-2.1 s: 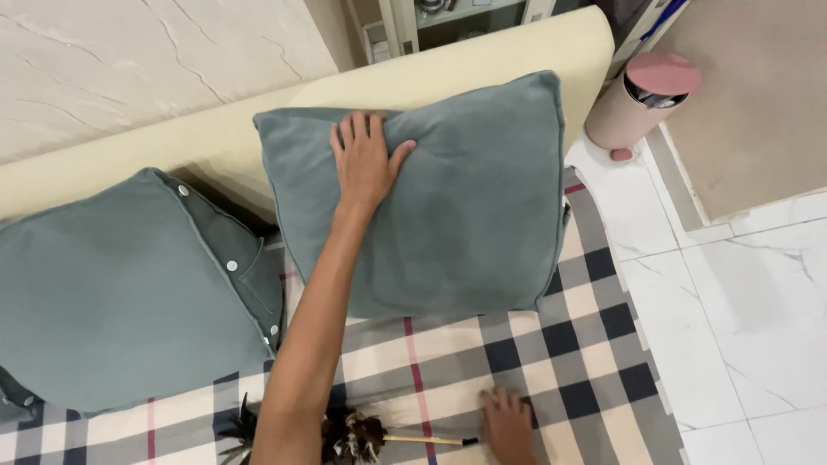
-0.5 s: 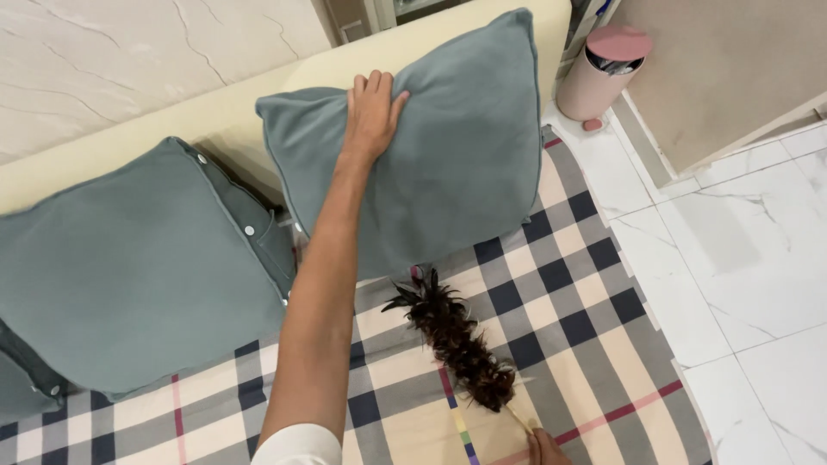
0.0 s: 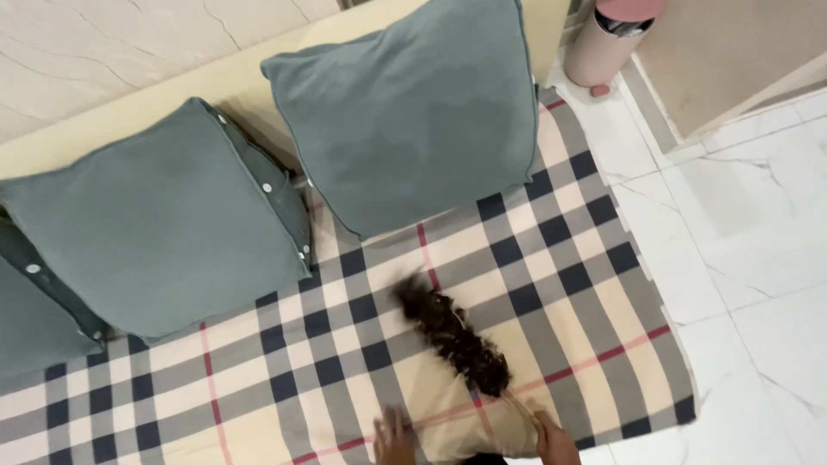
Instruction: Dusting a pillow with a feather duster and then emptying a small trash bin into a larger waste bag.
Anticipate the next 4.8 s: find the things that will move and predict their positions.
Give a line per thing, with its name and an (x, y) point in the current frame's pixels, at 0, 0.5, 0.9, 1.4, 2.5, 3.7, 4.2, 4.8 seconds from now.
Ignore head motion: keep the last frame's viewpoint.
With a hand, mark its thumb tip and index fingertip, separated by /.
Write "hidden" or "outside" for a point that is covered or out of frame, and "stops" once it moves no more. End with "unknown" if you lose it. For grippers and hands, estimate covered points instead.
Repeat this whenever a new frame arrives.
brown feather duster: (463, 346) (566, 352) (460, 339) (414, 393) hidden hidden hidden hidden
pink pedal bin with lid: (610, 36) (610, 36) (610, 36) (610, 36) (610, 36) outside outside outside
left hand: (413, 411)/(398, 385) (412, 439)/(409, 435) (447, 426)/(442, 412) (617, 338)/(616, 340) (633, 103)/(631, 107) outside outside (616, 1)/outside
right hand: (543, 413)/(544, 408) (554, 422)/(552, 420) (517, 408)/(520, 395) (736, 387)/(734, 384) (670, 82)/(664, 92) (641, 41)/(629, 34) (632, 36)/(628, 38) outside

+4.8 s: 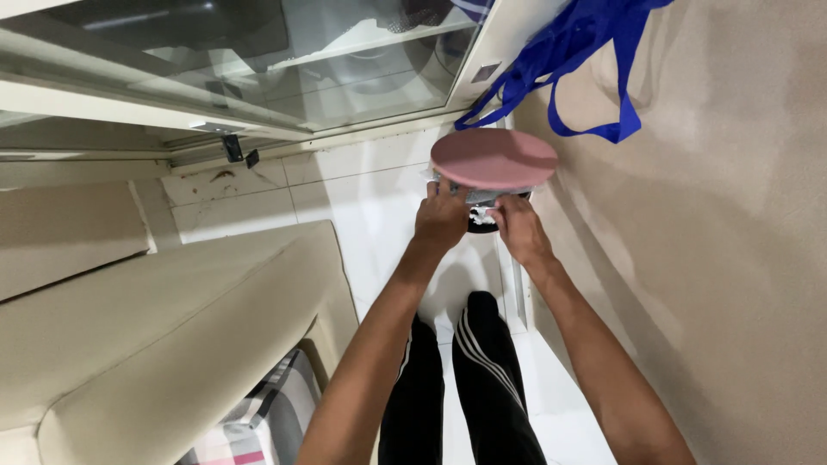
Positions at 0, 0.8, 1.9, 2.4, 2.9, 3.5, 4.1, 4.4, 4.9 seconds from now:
black inner bin bucket with trash: (486, 207) (491, 201) (490, 224) (488, 226) (481, 236) (494, 257) (507, 299) (525, 379) outside
left hand: (462, 211)/(465, 190) (483, 207)/(455, 158) (481, 234)/(484, 191) (499, 249)/(491, 216) (485, 246)/(482, 225) (422, 243)/(420, 228) (344, 330)/(352, 327) (312, 369)/(317, 366) outside
right hand: (491, 213)/(499, 205) (490, 232)/(500, 226) (496, 253)/(504, 247) (494, 255)/(501, 248) (489, 265)/(496, 260) (505, 304)/(514, 297) (529, 341)/(542, 328) (547, 421)/(560, 402) outside

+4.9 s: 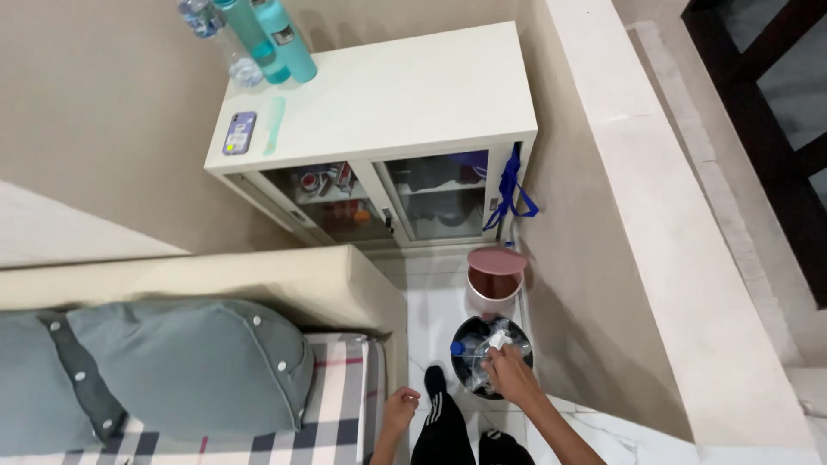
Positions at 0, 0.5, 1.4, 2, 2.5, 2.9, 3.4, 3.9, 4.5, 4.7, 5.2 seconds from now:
black inner bin bucket with trash: (490, 357) outside outside outside outside outside outside outside outside outside outside
left hand: (414, 398)/(417, 394) outside outside outside outside outside outside outside outside outside outside
right hand: (484, 362)/(489, 354) outside outside outside outside outside outside outside outside outside outside

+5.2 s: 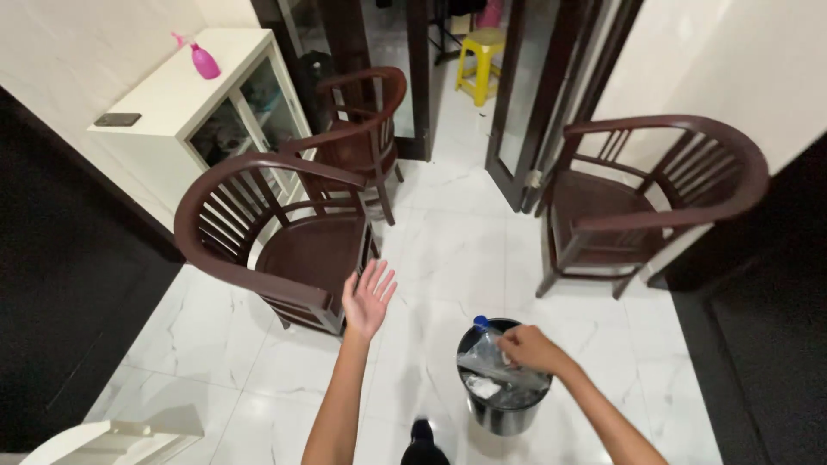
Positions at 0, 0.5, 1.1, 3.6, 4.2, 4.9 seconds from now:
black inner bin bucket with trash: (504, 375) (451, 179) (377, 2) hidden hidden outside
left hand: (354, 274)/(376, 261) (353, 138)/(369, 135) (290, 84)/(296, 84) unknown
right hand: (495, 339)/(505, 354) (452, 164)/(459, 173) outside unknown

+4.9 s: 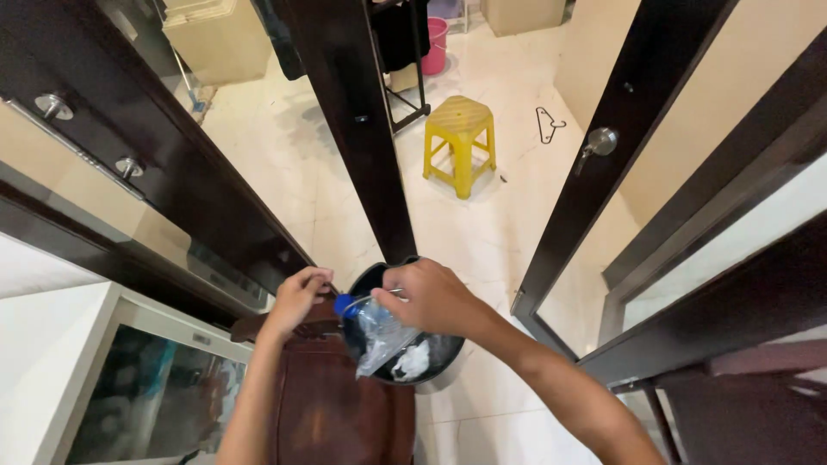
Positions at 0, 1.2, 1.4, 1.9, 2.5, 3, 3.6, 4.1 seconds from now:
black inner bin bucket with trash: (403, 329) (466, 235) (470, 222) (421, 148) (346, 113) (297, 104) (241, 120) (219, 112)
left hand: (321, 277)/(331, 274) (427, 213)/(422, 219) (435, 211)/(429, 219) (385, 196)/(387, 200) (343, 144)/(343, 149) (300, 129)/(301, 133) (252, 151)/(249, 154) (236, 144)/(232, 148)
right hand: (375, 293)/(394, 296) (459, 227)/(463, 226) (453, 214)/(457, 216) (417, 140)/(418, 146) (341, 94)/(342, 99) (282, 80)/(281, 83) (227, 94)/(229, 95) (200, 92)/(196, 89)

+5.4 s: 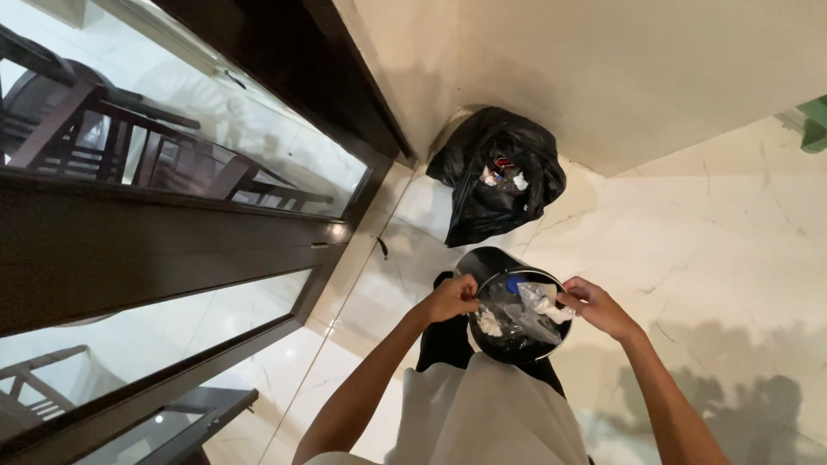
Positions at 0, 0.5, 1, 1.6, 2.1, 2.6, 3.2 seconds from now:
black inner bin bucket with trash: (517, 311) (521, 279) (526, 214) (513, 193) (504, 170) (502, 156) (500, 177)
large black garbage bag: (498, 172) (498, 172) (498, 172) (499, 159) (504, 145) stops
left hand: (479, 303)/(471, 294) (484, 247)/(485, 244) (451, 216)/(449, 213) (458, 198)/(456, 198) (466, 193)/(467, 196) (463, 187)/(465, 190) (449, 167)/(449, 169)
right hand: (559, 295)/(560, 296) (564, 275)/(568, 267) (552, 223)/(566, 219) (538, 210)/(536, 203) (522, 195)/(526, 182) (517, 175)/(514, 164) (525, 198)/(512, 194)

